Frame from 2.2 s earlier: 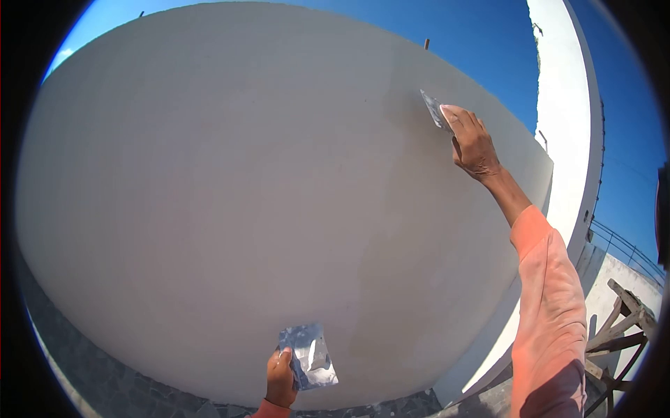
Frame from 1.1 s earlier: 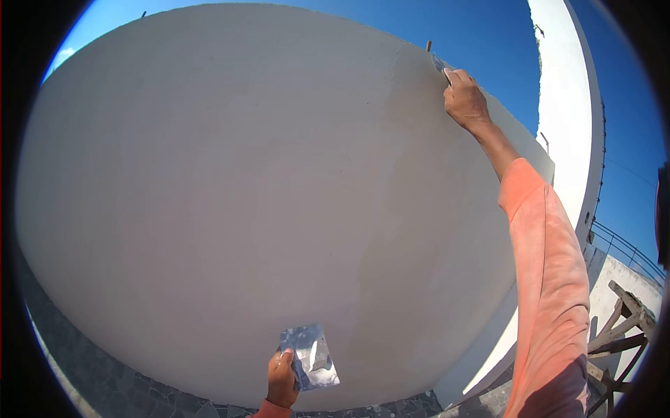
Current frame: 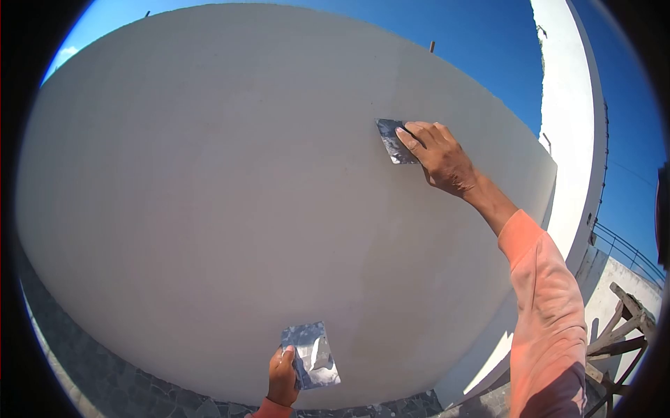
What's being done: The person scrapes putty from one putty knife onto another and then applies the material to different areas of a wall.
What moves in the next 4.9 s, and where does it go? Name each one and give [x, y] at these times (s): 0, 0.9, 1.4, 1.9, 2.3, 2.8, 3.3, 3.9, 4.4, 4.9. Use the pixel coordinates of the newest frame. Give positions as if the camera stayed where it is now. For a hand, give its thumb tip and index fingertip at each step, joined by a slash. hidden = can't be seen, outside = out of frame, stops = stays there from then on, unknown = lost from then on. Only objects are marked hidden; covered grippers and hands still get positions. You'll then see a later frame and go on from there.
dark metal putty knife: [400, 141] [437, 79] [429, 135] [424, 179] [462, 77] [457, 77] [441, 146] [442, 67] [409, 113] [417, 68]
right hand: [426, 147]/[404, 128] [461, 98]/[442, 75] [447, 152]/[431, 129] [444, 186]/[433, 168] [481, 98]/[466, 72] [472, 96]/[460, 75] [454, 161]/[441, 137] [457, 83]/[444, 62] [430, 123]/[412, 102] [434, 83]/[417, 61]

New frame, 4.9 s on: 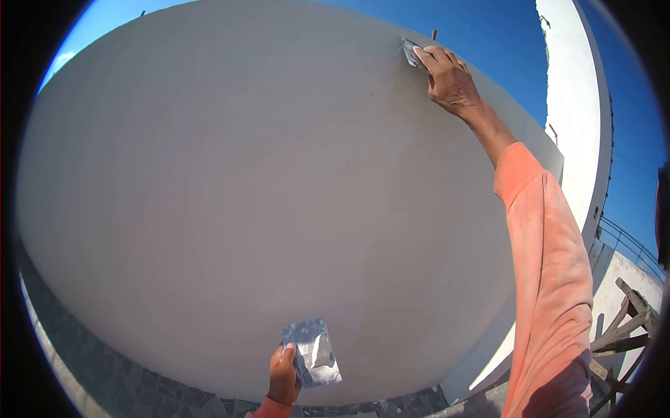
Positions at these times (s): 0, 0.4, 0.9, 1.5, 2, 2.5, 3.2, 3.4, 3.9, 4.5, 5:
dark metal putty knife: [417, 55] [404, 138] [421, 145] [431, 136] [420, 203] [456, 97] [365, 331] [346, 356] [328, 369] [431, 106] [402, 105]
right hand: [435, 71]/[416, 48] [417, 154]/[403, 130] [437, 159]/[427, 135] [442, 154]/[432, 129] [436, 209]/[424, 187] [465, 121]/[461, 96] [390, 344]/[365, 328] [371, 359]/[346, 349] [352, 369]/[329, 365] [455, 121]/[435, 103] [429, 123]/[406, 99]

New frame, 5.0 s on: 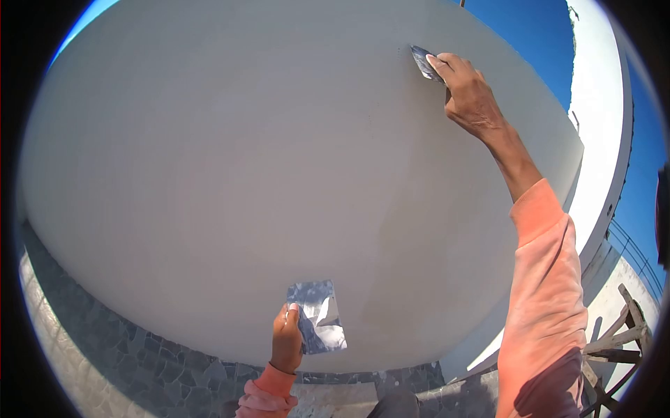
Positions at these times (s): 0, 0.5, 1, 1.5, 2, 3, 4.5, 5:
dark metal putty knife: [428, 65] [409, 163] [373, 268] [461, 79] [430, 141] [446, 129] [401, 258] [356, 320]
right hand: [455, 85]/[432, 59] [417, 175]/[404, 154] [366, 280]/[364, 261] [481, 102]/[467, 73] [442, 154]/[429, 132] [463, 148]/[451, 122] [396, 271]/[393, 251] [376, 330]/[351, 313]

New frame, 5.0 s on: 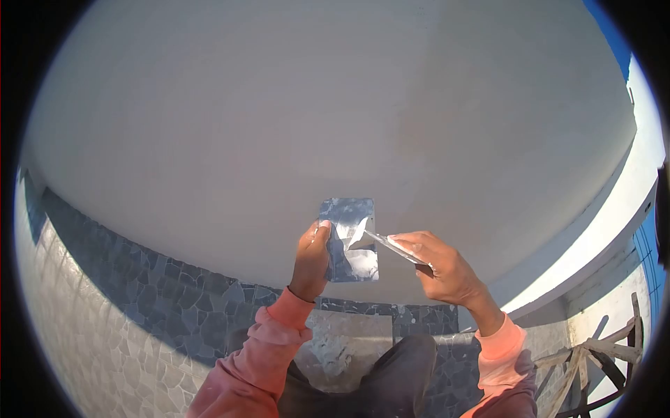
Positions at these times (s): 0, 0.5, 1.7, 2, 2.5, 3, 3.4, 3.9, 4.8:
dark metal putty knife: [398, 250] [398, 235] [515, 70] [500, 64] [448, 173] [487, 55] [429, 179] [388, 262] [407, 269]
left hand: [325, 225]/[336, 226] [329, 225]/[338, 234] [326, 224]/[338, 228] [325, 224]/[336, 229] [326, 222]/[336, 230] [324, 225]/[335, 230] [324, 224]/[333, 231] [345, 230]/[362, 227] [333, 227]/[341, 233]
right hand: [418, 265]/[394, 240] [411, 258]/[393, 231] [541, 109]/[526, 68] [520, 92]/[506, 59] [456, 189]/[446, 164] [502, 81]/[492, 51] [437, 192]/[431, 169] [404, 275]/[386, 260] [431, 286]/[414, 265]

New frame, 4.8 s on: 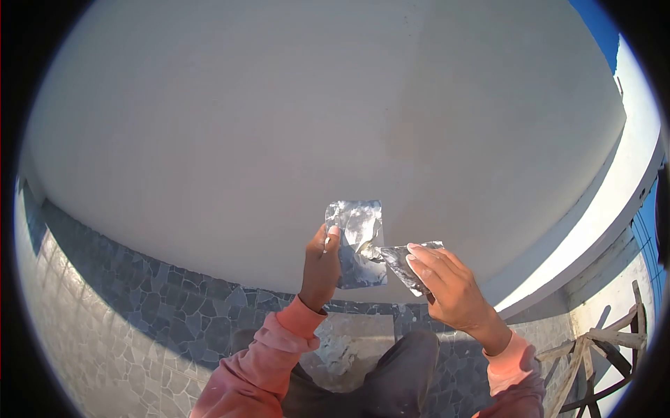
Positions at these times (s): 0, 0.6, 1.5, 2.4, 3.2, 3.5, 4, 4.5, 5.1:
dark metal putty knife: [406, 265] [395, 269] hidden hidden hidden outside hidden hidden hidden
right hand: [430, 280]/[412, 261] [420, 277]/[392, 269] unknown

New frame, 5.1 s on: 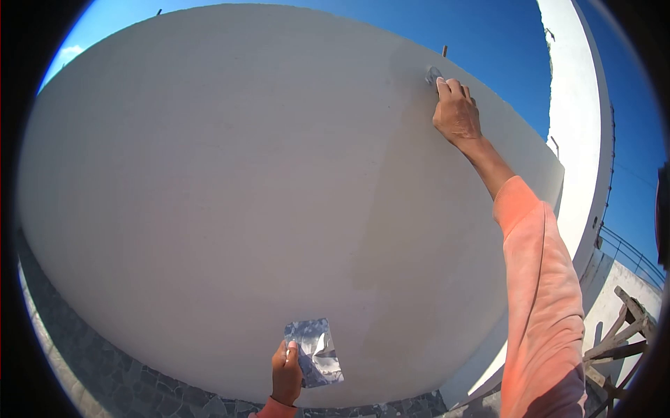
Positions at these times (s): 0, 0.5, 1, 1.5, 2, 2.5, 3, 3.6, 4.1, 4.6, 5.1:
dark metal putty knife: [434, 79] [467, 102] [479, 91] [455, 69] [428, 67] [424, 54] [413, 105] [443, 73] [473, 85] [450, 70] [467, 100]
right hand: [443, 102]/[440, 81] [477, 122]/[470, 99] [492, 106]/[483, 86] [476, 89]/[458, 66] [447, 88]/[429, 61] [448, 75]/[431, 52] [439, 119]/[416, 96] [459, 94]/[448, 71] [489, 107]/[476, 82] [468, 91]/[454, 67] [484, 121]/[473, 97]

